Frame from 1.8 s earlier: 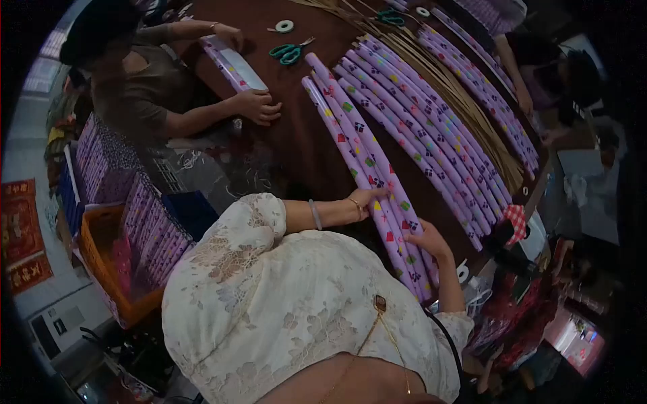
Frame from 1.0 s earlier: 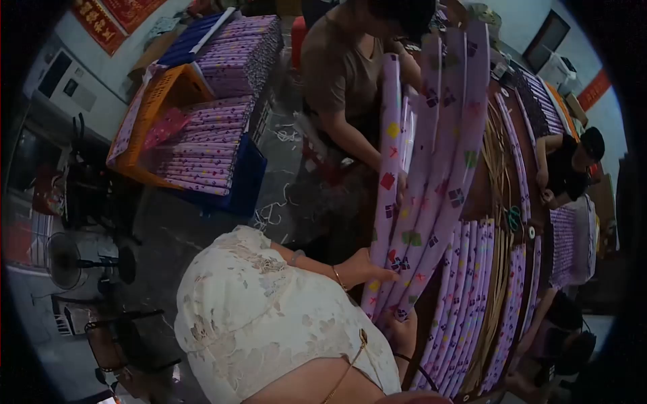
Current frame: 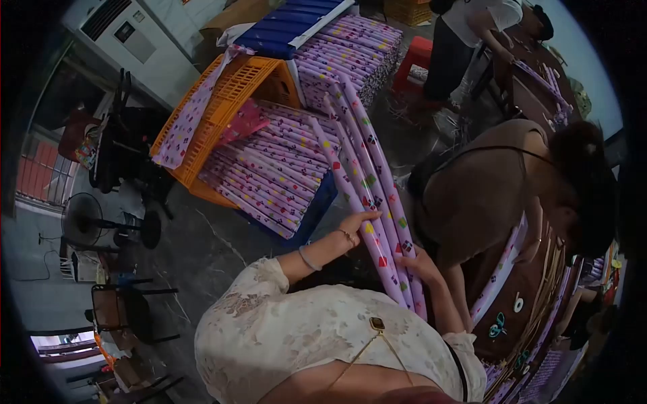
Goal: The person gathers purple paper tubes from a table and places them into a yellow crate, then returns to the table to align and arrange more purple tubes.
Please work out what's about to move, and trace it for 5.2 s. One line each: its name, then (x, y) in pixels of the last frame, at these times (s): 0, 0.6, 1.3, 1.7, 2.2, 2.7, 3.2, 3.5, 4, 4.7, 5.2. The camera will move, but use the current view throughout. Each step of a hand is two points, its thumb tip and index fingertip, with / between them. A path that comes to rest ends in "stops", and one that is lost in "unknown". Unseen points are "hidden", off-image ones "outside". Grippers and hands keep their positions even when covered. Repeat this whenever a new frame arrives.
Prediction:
bunch of purple patterned paper tubes: (374, 192) (367, 116) (349, 72) (342, 68) (347, 76) (346, 74) (346, 67) (346, 70) (346, 70) hidden hidden
left hand: (379, 213)/(381, 212) (366, 94)/(365, 98) (331, 42)/(331, 52) (321, 37)/(311, 43) (323, 51)/(314, 51) (319, 59)/(310, 51) (325, 47)/(317, 46) (349, 69)/(348, 62) (333, 193)/(334, 192) (348, 182)/(342, 183) (355, 283)/(357, 280)
right hand: (397, 259)/(396, 249) (377, 122)/(374, 125) (351, 46)/(353, 52) (360, 43)/(365, 38) (390, 61)/(380, 64) (375, 57)/(377, 53) (380, 62)/(382, 56) (378, 147)/(380, 147) (384, 192)/(377, 208) (334, 308)/(337, 301) (312, 333)/(308, 331)

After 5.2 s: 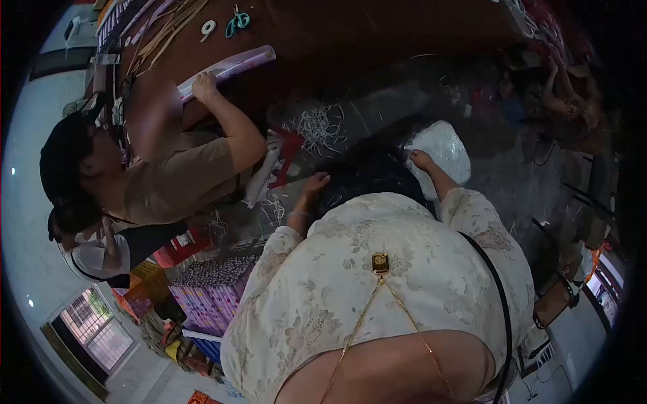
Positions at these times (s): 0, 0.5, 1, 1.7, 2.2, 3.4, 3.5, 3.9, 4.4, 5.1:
left hand: (328, 174)/(325, 172) (344, 110)/(342, 106) (350, 25)/(351, 18) outside outside outside outside outside outside (408, 4)/(409, 15)
right hand: (407, 155)/(409, 157) (390, 154)/(388, 153) (442, 97)/(440, 101) outside outside outside outside outside outside outside

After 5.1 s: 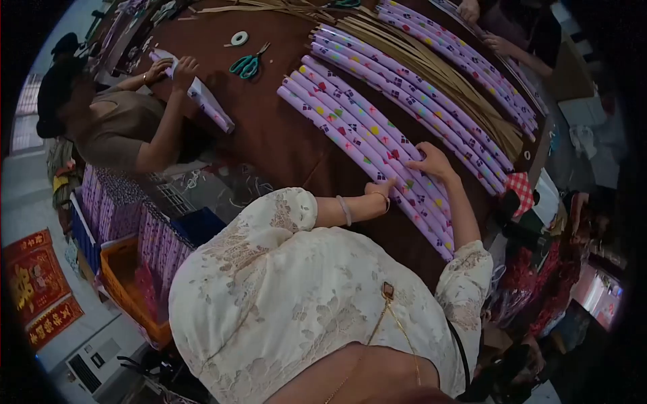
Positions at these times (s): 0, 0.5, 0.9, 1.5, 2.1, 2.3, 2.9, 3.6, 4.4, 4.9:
bunch of purple patterned paper tubes: (372, 141) (368, 150) (372, 151) (350, 118) (249, 128) (234, 149) (133, 206) (142, 183) (118, 185) (111, 197)
left hand: (391, 180)/(382, 187) (395, 180)/(395, 181) (392, 180)/(389, 180) (386, 174)/(381, 175) (321, 164)/(316, 162) (298, 161)/(293, 159) (163, 205)/(168, 201) (152, 178)/(158, 178) (120, 185)/(125, 186) (111, 208)/(117, 208)
right hand: (408, 164)/(417, 150) (396, 177)/(394, 172) (394, 174)/(392, 163) (398, 157)/(399, 149) (327, 144)/(318, 136) (298, 143)/(292, 138) (159, 190)/(161, 183) (147, 169)/(153, 169) (118, 180)/(124, 181) (101, 203)/(108, 201)

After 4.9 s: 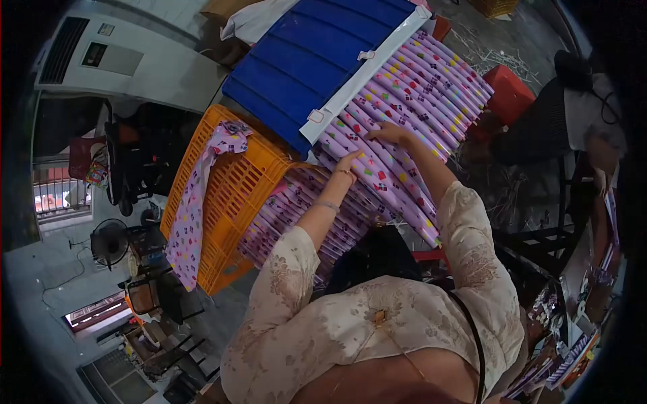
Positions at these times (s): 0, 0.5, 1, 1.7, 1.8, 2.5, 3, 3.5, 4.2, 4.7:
bunch of purple patterned paper tubes: (379, 164) (372, 157) (373, 164) (378, 161) (374, 159) (365, 162) stops
left hand: (360, 148)/(361, 151) (351, 140)/(321, 142) (338, 145)/(311, 135) (362, 126)/(360, 105) (361, 125)/(358, 104) (336, 177)/(325, 158) (344, 178)/(336, 157) (340, 165)/(330, 141) (333, 177)/(307, 165) (355, 173)/(368, 183)
right hand: (367, 138)/(373, 136) (385, 125)/(387, 114) (423, 189)/(441, 175) (446, 185)/(443, 180) (444, 194)/(434, 184) (422, 190)/(401, 183) (369, 146)/(373, 134) (337, 150)/(343, 133) (431, 184)/(442, 177) (425, 207)/(405, 200)

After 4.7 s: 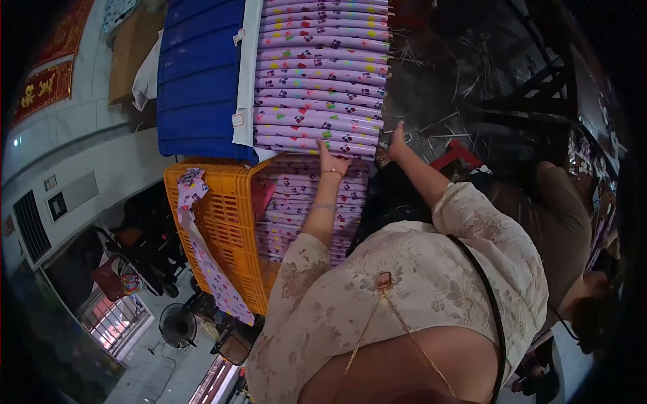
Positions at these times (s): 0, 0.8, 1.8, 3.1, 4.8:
left hand: (315, 138)/(336, 138) (327, 174)/(334, 178) (364, 247)/(362, 245) (347, 241)/(342, 232) (276, 133)/(246, 129)
right hand: (405, 125)/(384, 132) (410, 100)/(388, 101) (424, 242)/(423, 241) (428, 227)/(423, 224) (420, 66)/(411, 66)

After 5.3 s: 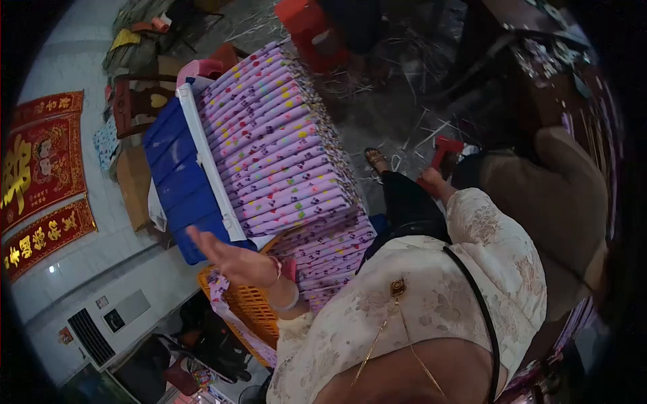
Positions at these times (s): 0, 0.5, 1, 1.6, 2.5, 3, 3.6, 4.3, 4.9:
purple patterned paper tube: hidden hidden hidden (568, 307) (568, 307) (562, 312) (555, 319) stops
purple patterned paper tube: hidden hidden hidden hidden (570, 315) (565, 317) (559, 323) stops
left hand: (230, 276)/(205, 241) (452, 368)/(475, 368) (515, 322)/(520, 334) (525, 337)/(530, 337) (541, 330)/(546, 324) (554, 326)/(562, 322) (560, 314)/(565, 314) stops
right hand: (416, 174)/(420, 174) (452, 264)/(445, 264) (448, 287)/(447, 285) (466, 313)/(465, 312) (561, 335)/(565, 335) (557, 325)/(566, 323) (550, 333)/(555, 332) (548, 333)/(553, 333) (554, 334)/(557, 333)

